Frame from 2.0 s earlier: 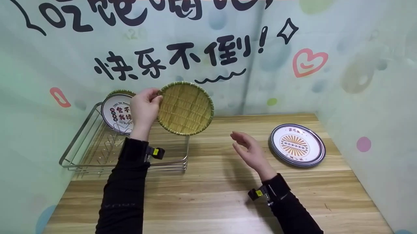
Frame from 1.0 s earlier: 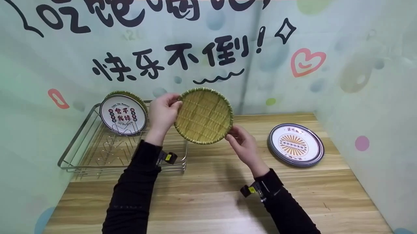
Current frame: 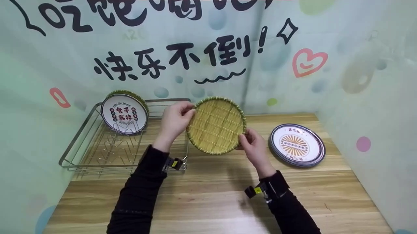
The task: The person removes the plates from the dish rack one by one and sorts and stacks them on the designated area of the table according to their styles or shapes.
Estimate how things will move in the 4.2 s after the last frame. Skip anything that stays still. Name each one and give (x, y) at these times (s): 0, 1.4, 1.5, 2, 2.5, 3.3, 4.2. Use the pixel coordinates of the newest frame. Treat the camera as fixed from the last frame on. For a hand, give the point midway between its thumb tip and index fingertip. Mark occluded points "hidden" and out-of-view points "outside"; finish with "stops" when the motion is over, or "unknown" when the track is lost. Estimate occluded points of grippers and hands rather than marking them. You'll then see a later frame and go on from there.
woven bamboo-pattern plate: (216, 125) (224, 138) (224, 140) (226, 144) stops
left hand: (194, 104) (181, 108) (181, 108) (180, 112) (181, 114) (180, 116) (169, 111)
right hand: (237, 129) (243, 139) (243, 140) (244, 143) (243, 144) (244, 144) (254, 140)

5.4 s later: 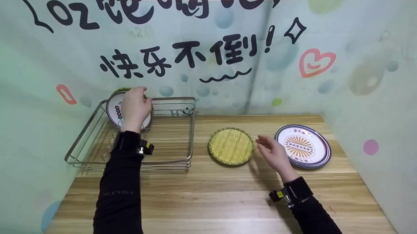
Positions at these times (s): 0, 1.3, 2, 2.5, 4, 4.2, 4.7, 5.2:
left hand: (147, 88) (149, 96) (148, 99) (146, 99) (135, 100) (133, 102) (126, 104) (126, 100)
right hand: (257, 136) (254, 136) (254, 136) (249, 131) (240, 129) stops

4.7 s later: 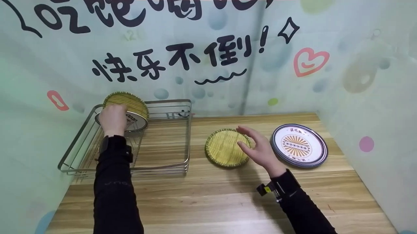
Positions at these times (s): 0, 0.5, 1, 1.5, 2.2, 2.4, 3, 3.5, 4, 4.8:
white plate with red characters: (121, 120) (128, 116) (138, 108) (152, 102) (159, 100) (163, 100) (176, 103) (190, 109) (205, 116) (215, 123)
left hand: (120, 109) (120, 104) (125, 93) (133, 88) (138, 86) (141, 86) (152, 87) (165, 92) (181, 96) (193, 103)
right hand: (238, 131) (238, 131) (235, 132) (235, 131) (233, 131) (232, 132) (232, 134) (229, 133) (227, 129) (235, 130)

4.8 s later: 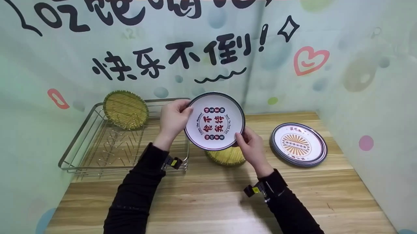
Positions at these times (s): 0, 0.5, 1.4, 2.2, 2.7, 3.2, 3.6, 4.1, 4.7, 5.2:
white plate with red characters: (214, 122) (223, 123) (247, 126) (270, 130) (281, 133) (290, 135) (299, 139) (301, 142) stops
left hand: (192, 101) (197, 103) (182, 107) (170, 111) (165, 110) (161, 111) (158, 110) (157, 110) stops
right hand: (234, 129) (242, 127) (265, 131) (288, 135) (299, 138) (308, 140) (317, 143) (320, 147) (322, 149) (324, 148)

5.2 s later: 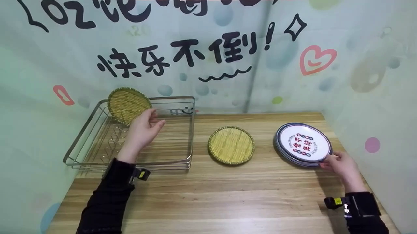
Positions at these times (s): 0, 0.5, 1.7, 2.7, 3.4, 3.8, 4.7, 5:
left hand: (160, 111) (156, 105) (149, 91) (149, 95) (149, 99) (150, 101) (150, 99) (146, 95)
right hand: (329, 149) (324, 142) (297, 137) (284, 138) (282, 138) (281, 138) (273, 134) (268, 132)

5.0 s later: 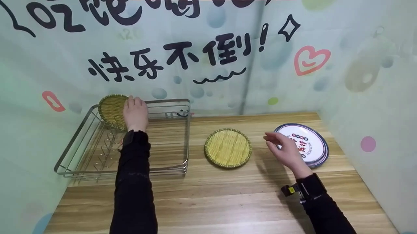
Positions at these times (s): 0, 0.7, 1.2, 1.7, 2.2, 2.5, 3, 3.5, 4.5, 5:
woven bamboo-pattern plate: (121, 112) (121, 114) (120, 116) (120, 117) (124, 116) (126, 115) (140, 111) (157, 104) (182, 103) (192, 108)
left hand: (139, 99) (132, 102) (127, 103) (123, 106) (121, 104) (121, 102) (127, 96) (136, 88) (158, 83) (169, 87)
right hand: (265, 134) (264, 135) (263, 134) (258, 133) (257, 135) (257, 135) (252, 132) (248, 132) (235, 133) (230, 131)

